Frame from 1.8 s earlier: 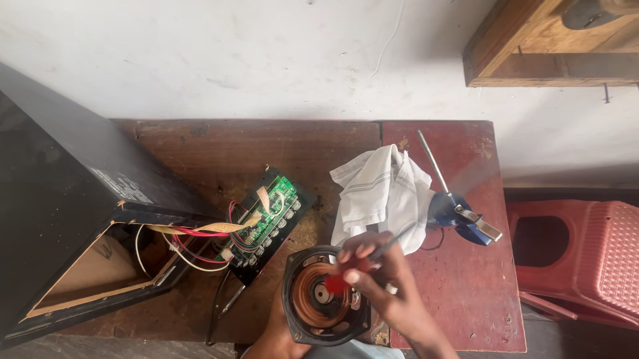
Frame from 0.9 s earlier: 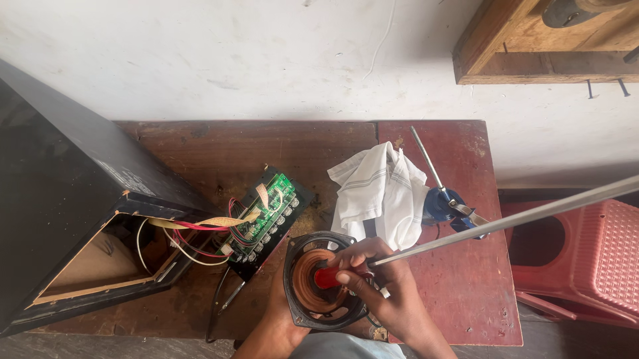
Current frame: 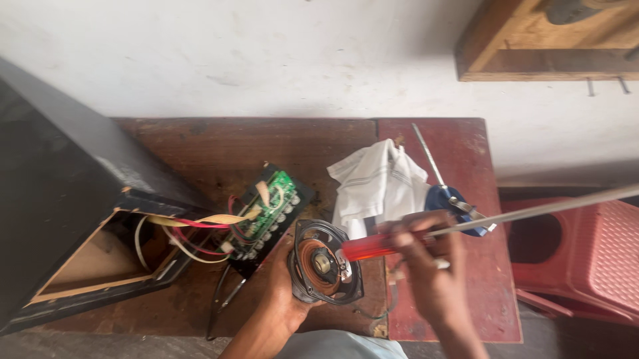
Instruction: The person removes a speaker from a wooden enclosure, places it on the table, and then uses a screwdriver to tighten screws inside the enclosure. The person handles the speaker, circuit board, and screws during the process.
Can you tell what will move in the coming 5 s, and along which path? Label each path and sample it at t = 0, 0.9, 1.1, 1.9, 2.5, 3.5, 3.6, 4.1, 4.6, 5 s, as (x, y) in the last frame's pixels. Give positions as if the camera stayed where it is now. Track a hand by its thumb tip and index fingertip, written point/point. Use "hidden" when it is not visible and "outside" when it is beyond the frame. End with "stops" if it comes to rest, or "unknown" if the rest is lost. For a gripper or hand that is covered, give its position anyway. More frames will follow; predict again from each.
round speaker driver with black frame: (326, 263) (325, 269) (332, 271) (360, 271) (342, 282) (346, 267) (354, 261) (341, 264) (334, 264) (335, 270)
long red-handled screwdriver: (419, 237) (369, 219) (372, 212) stops
left hand: (287, 242)/(322, 245) (290, 244)/(316, 250) (308, 244)/(319, 249) (352, 289)/(333, 251) (337, 307)/(329, 256) (321, 252)/(329, 248) (336, 259)/(329, 248) (340, 269)/(317, 257) (331, 273)/(311, 262) (329, 283)/(333, 235)
right hand: (399, 239)/(412, 231) (375, 256)/(384, 226) (363, 287)/(369, 230) (390, 256)/(369, 247) (344, 324)/(351, 262) (354, 292)/(360, 228) (371, 271)/(360, 225) (371, 248)/(361, 235) (358, 252)/(361, 235) (331, 268)/(342, 237)

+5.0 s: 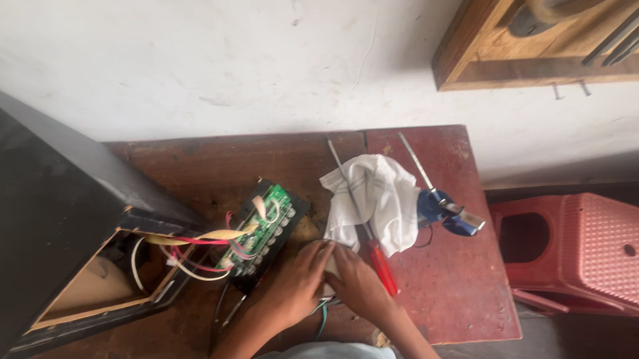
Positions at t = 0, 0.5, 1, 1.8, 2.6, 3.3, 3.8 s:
round speaker driver with black frame: (329, 275) (314, 280) (315, 277) (313, 276) (317, 280) (306, 285) (273, 299)
left hand: (324, 290)/(324, 240) (330, 305)/(321, 244) (332, 304)/(324, 247) (314, 265)/(318, 242) (325, 252)/(326, 247) (295, 288)/(284, 254) (218, 296)/(194, 276)
right hand: (325, 274)/(334, 242) (320, 275)/(328, 251) (323, 271)/(329, 247) (320, 272)/(321, 245) (323, 269)/(330, 246) (327, 273)/(329, 253) (266, 259)/(278, 228)

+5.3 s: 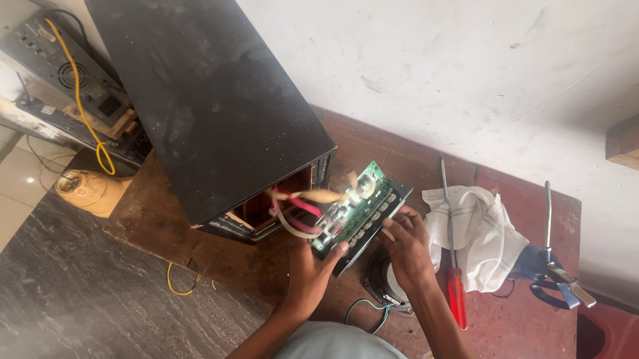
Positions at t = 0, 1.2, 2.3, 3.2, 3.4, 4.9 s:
green circuit board on black panel: (359, 217) (325, 232) (317, 251) (311, 233) (302, 218) (332, 262)
left hand: (345, 241)/(329, 218) (289, 251)/(282, 228) (279, 264)/(269, 246) (243, 216)/(163, 207) (243, 202)/(164, 187) (288, 283)/(289, 272)
right hand: (390, 221)/(396, 208) (288, 281)/(375, 207) (289, 300)/(363, 236) (285, 275)/(353, 210) (274, 261)/(343, 193) (368, 237)/(366, 217)

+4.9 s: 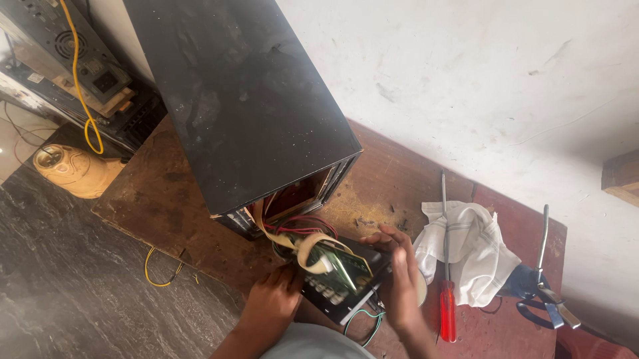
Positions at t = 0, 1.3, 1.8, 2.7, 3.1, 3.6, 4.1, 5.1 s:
green circuit board on black panel: (337, 274) (343, 258) (336, 261) (327, 277) stops
left hand: (292, 293)/(294, 281) (344, 308)/(336, 302) (378, 276)/(357, 277) (395, 224)/(396, 238) (392, 228)/(391, 231) (369, 204)/(374, 201) (376, 201)/(375, 205) (372, 203)/(375, 206)
right hand: (388, 254)/(381, 231) (405, 286)/(409, 275) (420, 258)/(420, 254) (398, 235)/(396, 237) (423, 226)/(422, 221) (425, 222)/(425, 221) (407, 210)/(405, 206) (417, 228)/(419, 220)

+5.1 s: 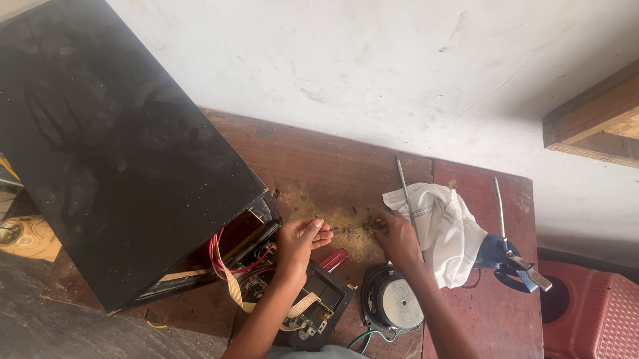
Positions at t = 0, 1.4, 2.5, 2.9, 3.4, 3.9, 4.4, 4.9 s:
left hand: (318, 221)/(323, 222) (316, 221)/(323, 224) (313, 219)/(320, 221) (305, 216)/(311, 217) (313, 219)/(318, 220) (337, 235)/(341, 236) (336, 238)/(344, 237) (311, 227)/(311, 231)
right hand: (376, 229)/(377, 220) (371, 223)/(370, 216) (372, 229)/(370, 222) (376, 221)/(371, 214) (382, 226)/(376, 218) (344, 245)/(338, 232) (344, 244)/(342, 231) (380, 210)/(379, 205)

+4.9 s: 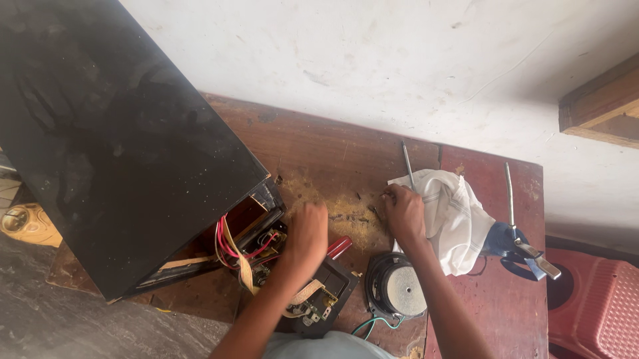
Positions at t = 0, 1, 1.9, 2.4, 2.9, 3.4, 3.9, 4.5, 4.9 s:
bunch of small black screws: hidden hidden (351, 208) (348, 207) (349, 205) (350, 203) (337, 192) (341, 197) (343, 199)
left hand: (314, 214)/(314, 218) (325, 209)/(331, 203) (349, 208)/(355, 200) (347, 208)/(353, 200) (346, 212)/(354, 201) (351, 210)/(353, 207) (339, 195)/(339, 194) (345, 199)/(345, 199) (345, 202)/(348, 203)
right hand: (385, 196)/(384, 191) (377, 222)/(376, 217) (372, 212)/(373, 207) (371, 210)/(374, 208) (367, 202)/(369, 201) (353, 201)/(354, 201) (369, 219)/(370, 214) (352, 205)/(350, 195) (351, 207)/(352, 189)

